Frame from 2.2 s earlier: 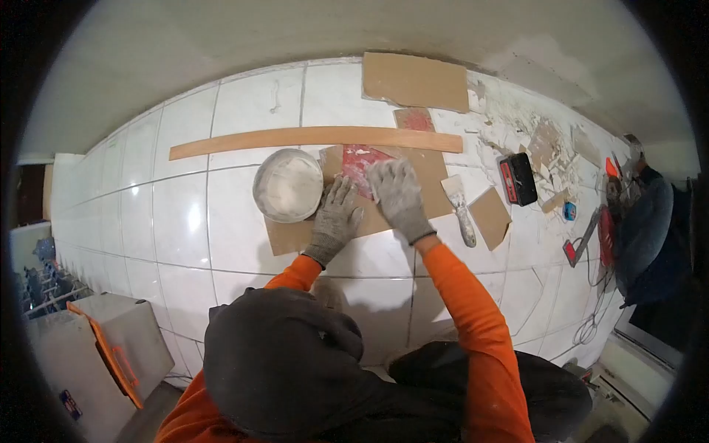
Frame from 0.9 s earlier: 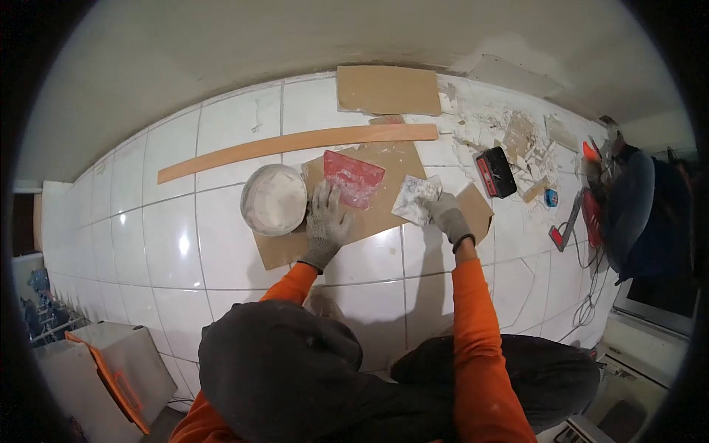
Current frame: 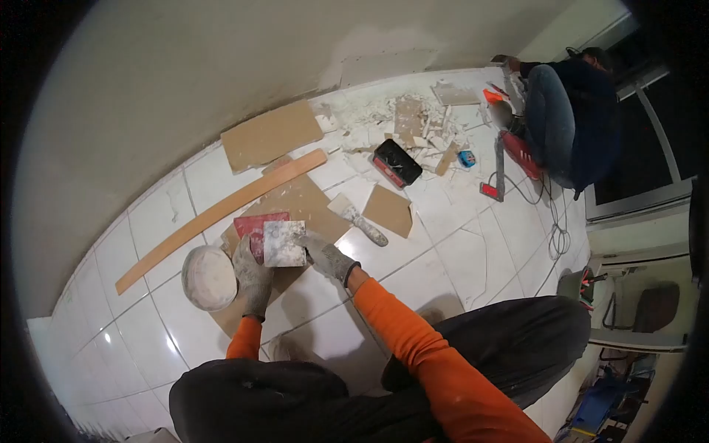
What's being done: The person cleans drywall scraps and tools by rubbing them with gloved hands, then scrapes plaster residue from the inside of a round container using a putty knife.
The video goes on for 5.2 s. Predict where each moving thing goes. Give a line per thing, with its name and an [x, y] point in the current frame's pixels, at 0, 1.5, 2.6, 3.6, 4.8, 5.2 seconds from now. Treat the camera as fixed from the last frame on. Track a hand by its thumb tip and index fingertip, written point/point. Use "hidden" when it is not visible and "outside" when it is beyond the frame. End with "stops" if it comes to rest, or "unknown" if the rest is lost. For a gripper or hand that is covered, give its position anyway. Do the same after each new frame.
red plastic spreader: [255, 233] [270, 257] [273, 276] [270, 268] [283, 256] [266, 277]
rectangular metal scraper: [285, 244] [314, 213] [293, 287] [287, 288] [247, 276] [256, 248]
left hand: [272, 251]/[246, 235] [251, 264]/[261, 261] [293, 310]/[288, 302] [296, 312]/[281, 289] [295, 310]/[282, 293] [297, 310]/[283, 287]
right hand: [295, 237]/[288, 241] [328, 209]/[317, 203] [306, 295]/[285, 280] [299, 293]/[281, 277] [258, 283]/[242, 271] [267, 262]/[257, 241]

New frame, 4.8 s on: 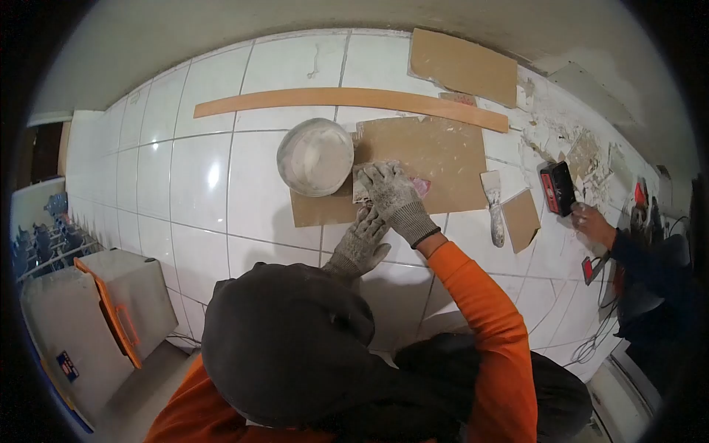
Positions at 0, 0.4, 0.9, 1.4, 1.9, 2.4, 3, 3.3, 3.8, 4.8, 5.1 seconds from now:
red plastic spreader: [414, 186] [384, 194] [382, 191] [385, 182] [373, 171] [384, 170] [382, 166] [393, 186] [372, 212] [250, 232] [256, 236]
rectangular metal scraper: [367, 182] [399, 164] [412, 203] [396, 219] [391, 198] [466, 167] [471, 176] [482, 178] [465, 193] [546, 196] [498, 218]
left hand: [388, 243]/[388, 220] [389, 244]/[394, 215] [386, 244]/[389, 219] [385, 243]/[392, 220] [383, 232]/[383, 204] [382, 213]/[384, 182] [378, 202]/[392, 174] [368, 171]/[375, 132] [329, 191]/[335, 162] [224, 216]/[230, 199] [268, 203]/[273, 188]
right hand: [374, 196]/[365, 172] [401, 184]/[405, 157] [419, 216]/[419, 189] [407, 228]/[402, 202] [405, 201]/[399, 180] [470, 184]/[466, 171] [480, 195]/[471, 194] [495, 192]/[486, 193] [483, 201]/[479, 211] [550, 222]/[549, 207] [505, 228]/[504, 221]

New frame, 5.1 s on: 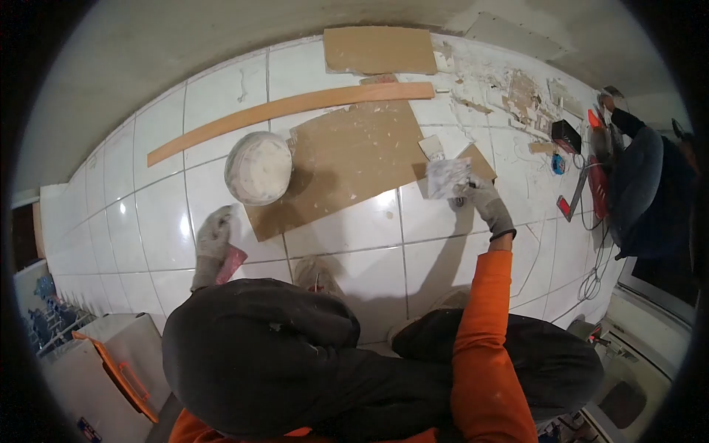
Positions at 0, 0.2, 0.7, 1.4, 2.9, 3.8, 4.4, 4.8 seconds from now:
rectangular metal scraper: [448, 178] [431, 191] [419, 196] [408, 176] [368, 186] [372, 183] [369, 188] [374, 175]
putty knife with handle: [433, 150] [433, 150] [433, 150] [364, 183] [362, 163] [358, 168] [368, 162] [362, 188]
left hand: [225, 224]/[228, 210] [284, 214]/[290, 201] [376, 195]/[382, 193] [370, 197]/[376, 196] [371, 208]/[373, 209] [373, 204]/[375, 204] [374, 200]/[375, 202] [375, 199]/[374, 202]
right hand: [458, 185]/[455, 179] [445, 195]/[449, 179] [432, 199]/[427, 196] [414, 180]/[419, 165] [380, 201]/[376, 177] [381, 198]/[378, 176] [382, 200]/[384, 186] [385, 191]/[386, 175]

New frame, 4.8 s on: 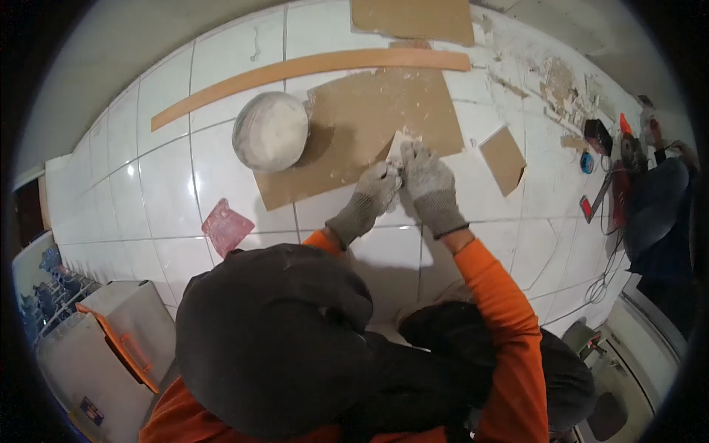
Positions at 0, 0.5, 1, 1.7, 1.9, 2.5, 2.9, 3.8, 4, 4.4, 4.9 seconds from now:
rectangular metal scraper: [400, 150] [396, 150] [390, 148] [387, 152] [390, 152] [390, 150] [378, 175] [380, 185] [380, 185] [386, 164] [385, 159]
putty knife with handle: [394, 173] [392, 172] [390, 172] [388, 176] [390, 177] [389, 175] [399, 159] [395, 162] [395, 161] [399, 149] [387, 181]
left hand: [398, 175]/[397, 178] [395, 179]/[396, 181] [396, 180]/[399, 180] [389, 188]/[394, 188] [393, 182]/[395, 185] [395, 185]/[393, 187] [385, 185]/[391, 185] [391, 195]/[396, 179] [392, 195]/[394, 175] [386, 192]/[397, 176] [390, 198]/[396, 187]
right hand: [410, 168]/[414, 150] [409, 171]/[413, 157] [404, 165]/[405, 141] [401, 168]/[401, 151] [403, 171]/[403, 155] [404, 172]/[406, 146] [393, 189]/[395, 170] [395, 193]/[396, 176] [394, 192]/[397, 176] [399, 176]/[405, 165] [397, 171]/[399, 154]

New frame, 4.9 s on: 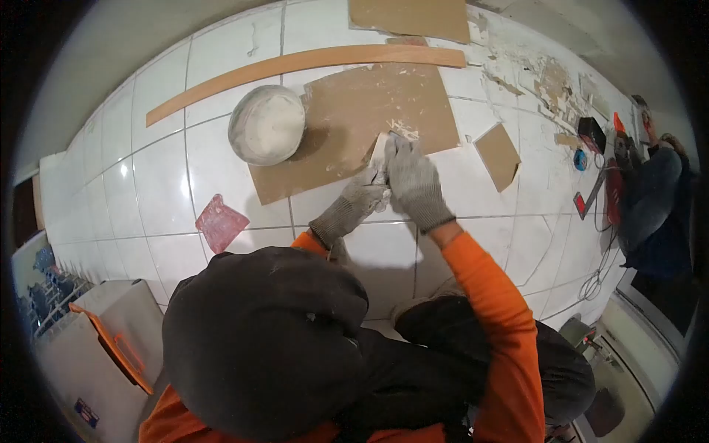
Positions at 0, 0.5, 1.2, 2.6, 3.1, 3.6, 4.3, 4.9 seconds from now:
rectangular metal scraper: [381, 153] [480, 95] [459, 138] [347, 154] [332, 154] [332, 145] [330, 150] [333, 137]
putty knife with handle: [383, 175] [346, 159] [366, 156] [345, 130] [350, 132] [349, 127] [350, 128] [350, 122]
left hand: [386, 192]/[392, 181] [346, 190]/[349, 173] [367, 186]/[369, 167] [352, 165]/[347, 161] [351, 171]/[354, 167] [349, 156]/[352, 157] [345, 157]/[347, 157] [344, 163]/[344, 163]
right hand: [393, 165]/[395, 148] [467, 118]/[473, 110] [479, 149]/[478, 154] [364, 176]/[359, 137] [352, 175]/[345, 144] [356, 157]/[349, 135] [354, 152]/[353, 136] [349, 145]/[350, 133]

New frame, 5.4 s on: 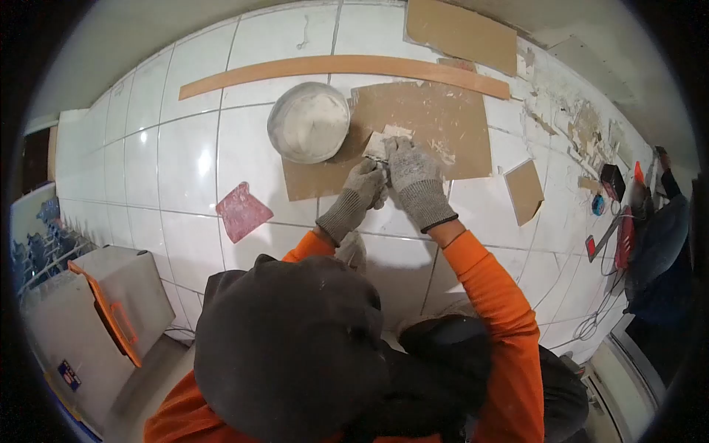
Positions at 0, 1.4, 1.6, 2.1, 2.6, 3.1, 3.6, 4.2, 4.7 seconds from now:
putty knife with handle: [394, 135] [384, 166] [395, 137] [383, 167] stops

